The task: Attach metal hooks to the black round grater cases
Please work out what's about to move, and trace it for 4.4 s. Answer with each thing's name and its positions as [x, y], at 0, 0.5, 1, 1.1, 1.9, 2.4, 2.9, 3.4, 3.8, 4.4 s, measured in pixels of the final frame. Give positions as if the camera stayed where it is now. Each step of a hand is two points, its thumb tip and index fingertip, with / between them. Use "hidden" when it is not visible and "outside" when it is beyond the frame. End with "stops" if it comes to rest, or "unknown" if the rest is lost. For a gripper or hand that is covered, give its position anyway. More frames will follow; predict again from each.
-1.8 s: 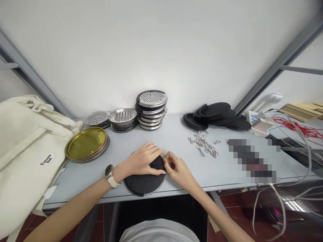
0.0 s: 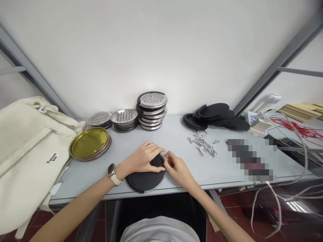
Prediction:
small metal hook: [163, 155] [164, 157] [165, 162] [166, 162] [164, 161] stops
left hand: [165, 170]/[164, 154] [164, 171]/[163, 157] [164, 170]/[169, 161] [165, 170]/[169, 162] [164, 169]/[159, 163] [164, 169]/[164, 161] [164, 166]/[163, 158] [164, 168]/[162, 158] [163, 167]/[162, 157] [164, 167]/[161, 160]

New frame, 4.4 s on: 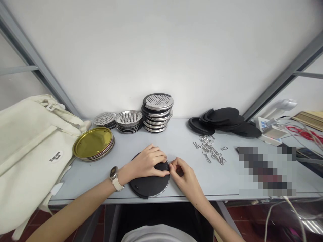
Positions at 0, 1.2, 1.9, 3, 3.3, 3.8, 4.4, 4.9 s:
right hand: [171, 166]/[176, 172] [170, 165]/[172, 165] [171, 163]/[168, 160] [169, 166]/[172, 169] [169, 165]/[170, 167] [169, 164]/[168, 165] [170, 164]/[169, 165] [170, 163]/[168, 160]

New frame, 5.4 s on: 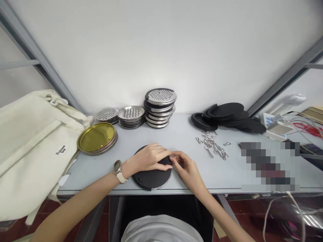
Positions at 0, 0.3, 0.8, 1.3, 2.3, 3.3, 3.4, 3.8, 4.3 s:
left hand: [171, 167]/[173, 156] [171, 167]/[173, 156] [171, 168]/[168, 159] [171, 167]/[167, 159] [169, 167]/[169, 158] [169, 168]/[169, 161] stops
right hand: [172, 158]/[170, 155] [173, 157]/[170, 156] [172, 158]/[175, 163] [171, 158]/[174, 163] [172, 159]/[173, 162] [172, 159]/[173, 164] stops

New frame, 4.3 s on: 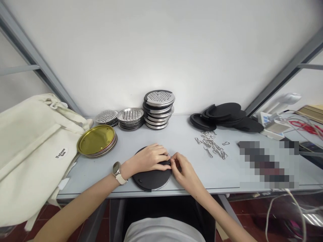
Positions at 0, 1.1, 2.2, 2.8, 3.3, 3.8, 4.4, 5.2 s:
left hand: [170, 168]/[168, 162] [170, 169]/[169, 162] [170, 169]/[168, 163] [170, 169]/[168, 162] [169, 167]/[170, 155] [169, 167]/[167, 160] [169, 168]/[166, 162] [168, 168]/[167, 163]

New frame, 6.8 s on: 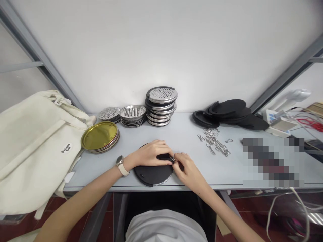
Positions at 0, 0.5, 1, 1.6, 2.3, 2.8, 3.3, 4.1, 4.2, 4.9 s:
left hand: [171, 163]/[173, 158] [172, 163]/[176, 160] [172, 162]/[176, 160] [171, 162]/[175, 160] [171, 162]/[175, 160] [171, 162]/[176, 159] [170, 162]/[174, 157] [171, 159]/[174, 155] [169, 154]/[175, 155] [170, 153]/[172, 151]
right hand: [176, 162]/[178, 168] [176, 162]/[178, 169] [175, 162]/[173, 167] [176, 160]/[175, 168] [175, 160]/[178, 168] [175, 159]/[175, 166] [175, 159]/[175, 167] [174, 158]/[173, 164] stops

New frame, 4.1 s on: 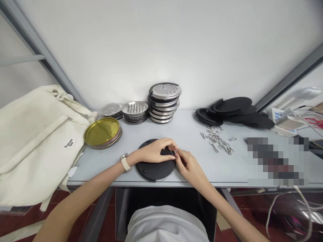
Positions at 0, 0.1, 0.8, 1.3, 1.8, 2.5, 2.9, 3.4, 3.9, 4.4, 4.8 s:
left hand: [174, 156]/[177, 152] [172, 151]/[178, 152] [172, 149]/[175, 148] [174, 150]/[174, 152] [175, 153]/[174, 152] [173, 162]/[174, 153] [174, 160]/[172, 158] [174, 161]/[170, 158] [174, 160]/[171, 159] [175, 162]/[179, 151] [175, 162]/[178, 154]
right hand: [176, 155]/[176, 161] [176, 154]/[175, 161] [177, 155]/[178, 160] [177, 155]/[179, 163] [177, 155]/[182, 164] [175, 155]/[180, 165] [176, 156]/[180, 166] [176, 157]/[179, 166] [178, 160]/[181, 167] stops

